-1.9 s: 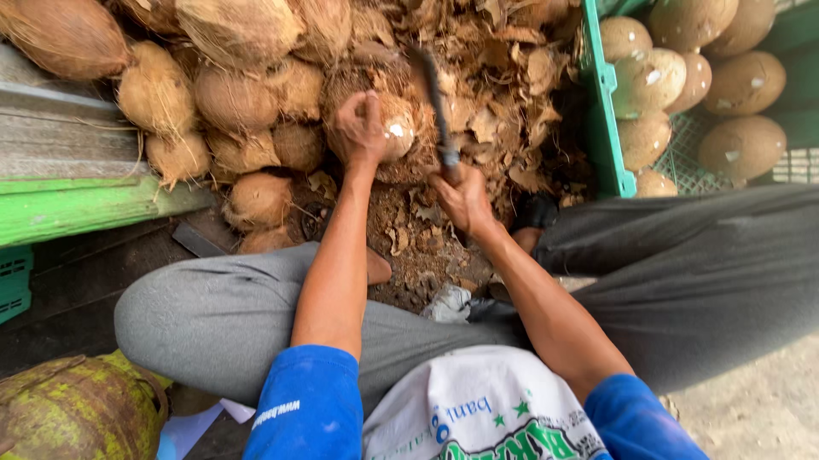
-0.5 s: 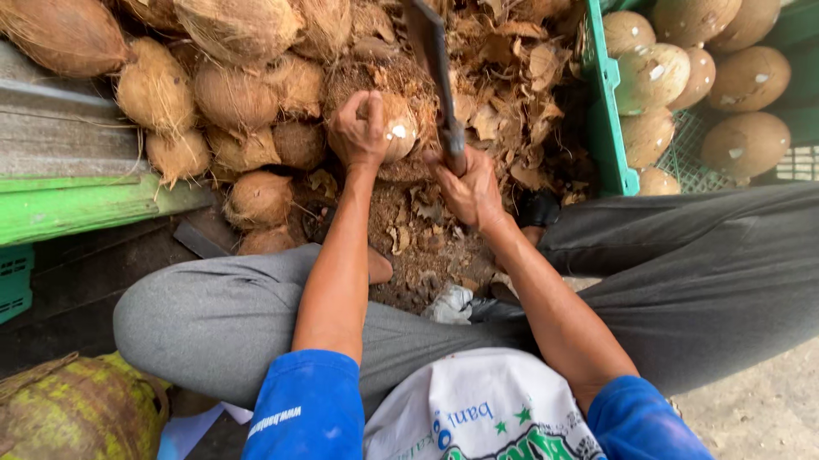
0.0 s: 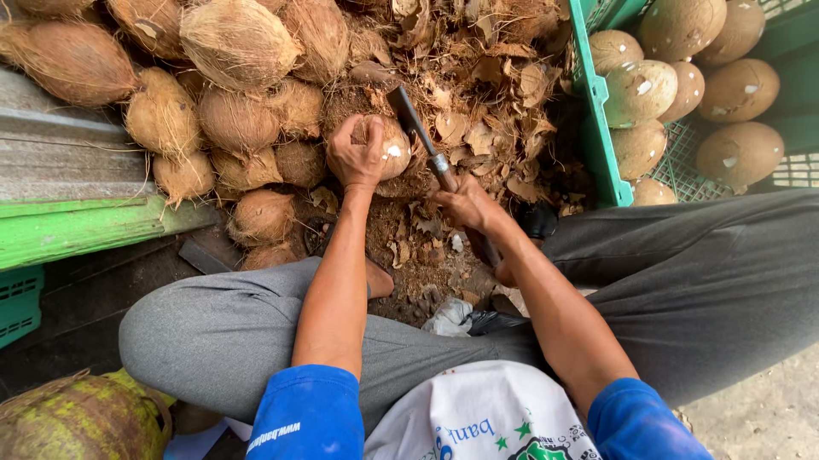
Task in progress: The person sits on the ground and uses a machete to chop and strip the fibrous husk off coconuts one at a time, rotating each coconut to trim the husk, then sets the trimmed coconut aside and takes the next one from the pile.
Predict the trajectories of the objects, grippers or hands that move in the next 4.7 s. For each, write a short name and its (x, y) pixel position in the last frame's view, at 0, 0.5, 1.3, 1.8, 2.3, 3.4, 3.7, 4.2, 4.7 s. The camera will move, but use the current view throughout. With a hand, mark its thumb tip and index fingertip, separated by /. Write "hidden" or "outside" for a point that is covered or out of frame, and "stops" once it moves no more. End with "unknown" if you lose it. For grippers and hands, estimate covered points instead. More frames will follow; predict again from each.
machete with wooden handle: (426, 143) (429, 145) (424, 154) (417, 153) (416, 160) (452, 129) (430, 129) (426, 137) (445, 131)
left hand: (372, 117)/(366, 119) (359, 123)/(359, 116) (370, 123)/(353, 122) (353, 131)/(350, 135) (356, 137)/(354, 140) (353, 111)/(364, 130) (356, 112)/(361, 124) (364, 121)/(372, 129) (371, 118)/(345, 121)
right hand: (432, 196)/(438, 200) (433, 197)/(443, 201) (429, 203)/(440, 214) (420, 198)/(427, 209) (427, 210)/(435, 214) (430, 175)/(439, 194) (423, 183)/(437, 201) (434, 189)/(443, 205) (438, 175)/(452, 187)

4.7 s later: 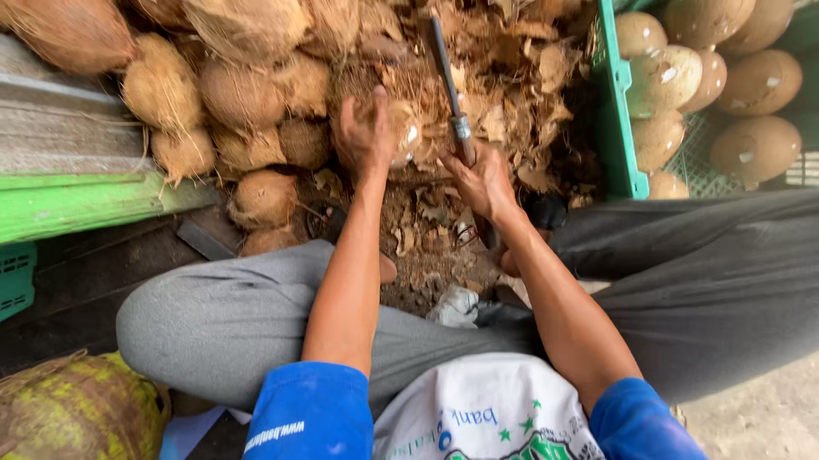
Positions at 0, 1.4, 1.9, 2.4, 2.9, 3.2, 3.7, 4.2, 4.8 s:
machete with wooden handle: (456, 109) (445, 114) (436, 129) (426, 132) (444, 119) (437, 132) (420, 132) (432, 136) (433, 137)
left hand: (378, 92)/(350, 95) (366, 95)/(365, 106) (369, 94)/(369, 105) (368, 95)/(367, 103) (366, 98)/(365, 104) (366, 96)/(367, 104) (366, 93)/(370, 105) (370, 102)/(369, 105) (365, 97)/(362, 103)
right hand: (446, 155)/(459, 168) (434, 164)/(446, 181) (432, 168)/(436, 184) (421, 175)/(438, 193) (436, 158)/(456, 178) (435, 179)/(440, 184) (423, 177)/(432, 192) (440, 185)/(439, 193) (427, 184)/(441, 197)

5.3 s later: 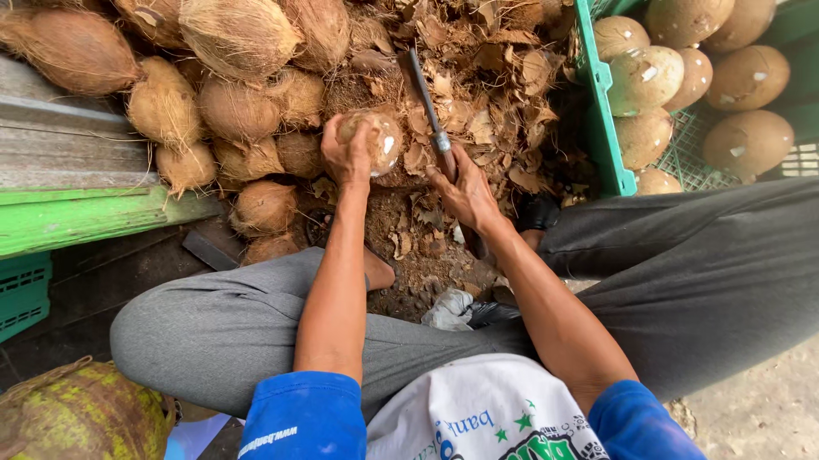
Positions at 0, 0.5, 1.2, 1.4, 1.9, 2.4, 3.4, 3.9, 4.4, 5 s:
machete with wooden handle: (435, 125) (437, 118) (422, 139) (430, 132) (429, 129) (421, 148) (427, 140) (431, 123) (436, 124) (429, 131)
left hand: (367, 122)/(344, 117) (364, 113)/(352, 116) (368, 114)/(355, 118) (366, 116)/(352, 119) (357, 111)/(347, 115) (354, 110)/(333, 120) (356, 98)/(366, 116) (356, 93)/(363, 115) (352, 100)/(361, 121) (366, 113)/(372, 125)
right hand: (431, 171)/(446, 172) (431, 166)/(445, 178) (417, 180)/(433, 195) (425, 175)/(436, 187) (427, 169)/(438, 186) (421, 187)/(430, 199) (421, 177)/(444, 194) (422, 169)/(441, 187) (422, 165)/(432, 182) (422, 173)/(444, 190)

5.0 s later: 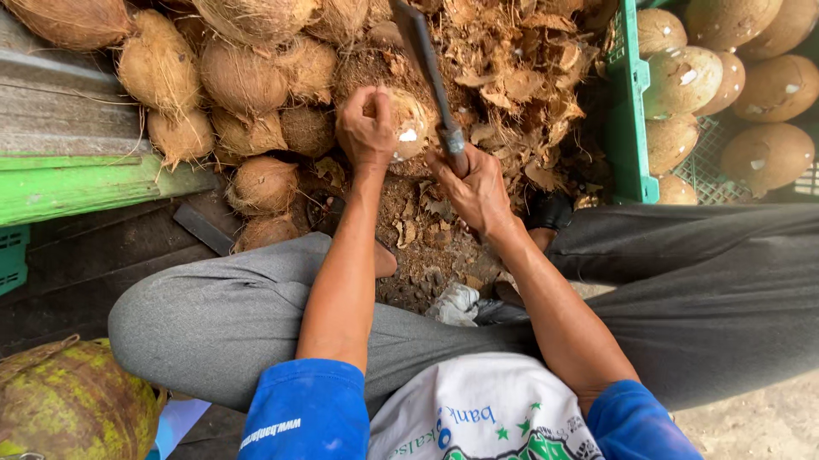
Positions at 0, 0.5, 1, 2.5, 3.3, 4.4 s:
machete with wooden handle: (445, 116) (447, 107) (436, 130) (461, 104) (464, 99) (451, 105)
left hand: (377, 89)/(381, 103) (382, 91)/(364, 102) (367, 77)/(362, 80) (373, 79)/(376, 87) (385, 84)/(380, 76) (362, 73)/(376, 90)

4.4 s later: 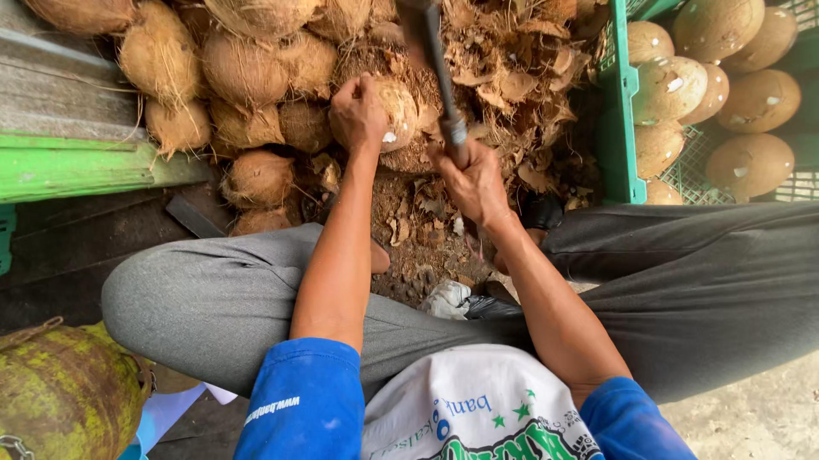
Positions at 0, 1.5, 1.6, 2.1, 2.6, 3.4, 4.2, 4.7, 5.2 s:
partly shelled brown coconut: (383, 114) (389, 119) (390, 123) (380, 123) (383, 123) (373, 125) (362, 128) (345, 128) (373, 121)
machete with wooden handle: (448, 107) (466, 106) (472, 113) (433, 128) (441, 122) (423, 135) (434, 127) (464, 116) (439, 122)
left hand: (362, 75)/(375, 93) (375, 80)/(387, 102) (374, 81)/(382, 107) (376, 84)/(387, 100) (368, 86)/(375, 95) (359, 91)/(358, 105) (362, 99)/(321, 101) (351, 114)/(329, 102) (366, 85)/(352, 88)
right hand: (433, 153)/(445, 170) (442, 158)/(452, 175) (441, 153)/(448, 172) (434, 172)/(443, 185) (441, 174)/(452, 180) (419, 176)/(436, 191) (430, 166)/(446, 183) (465, 161)/(477, 170) (437, 164)/(453, 171)

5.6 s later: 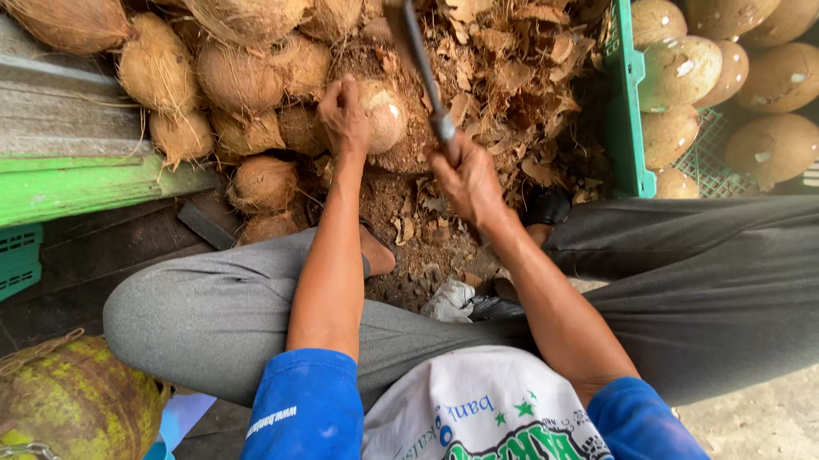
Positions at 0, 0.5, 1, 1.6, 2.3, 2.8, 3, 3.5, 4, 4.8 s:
partly shelled brown coconut: (371, 118) (380, 115) (381, 117) (389, 118) (384, 116) (388, 116) (384, 118) (388, 118) (369, 124) (376, 127)
machete with wooden handle: (435, 103) (423, 122) (421, 124) (462, 96) (438, 114) (452, 100) (442, 123) (436, 127) (438, 107) (424, 125)
left hand: (346, 74)/(359, 94) (352, 76)/(371, 86) (358, 77)/(369, 82) (370, 81)/(378, 88) (363, 82)/(372, 85) (371, 84)/(378, 90) (368, 78)/(378, 89) (374, 82)/(380, 93) (367, 95)/(348, 82) (372, 98)/(359, 90)
right hand: (432, 151)/(439, 166) (425, 162)/(439, 178) (424, 160)/(442, 176) (441, 140)/(452, 155) (442, 166)/(465, 170) (439, 144)/(456, 161) (434, 162)/(453, 174) (438, 164)/(450, 179) (435, 156)/(454, 170) (425, 171)/(442, 185)

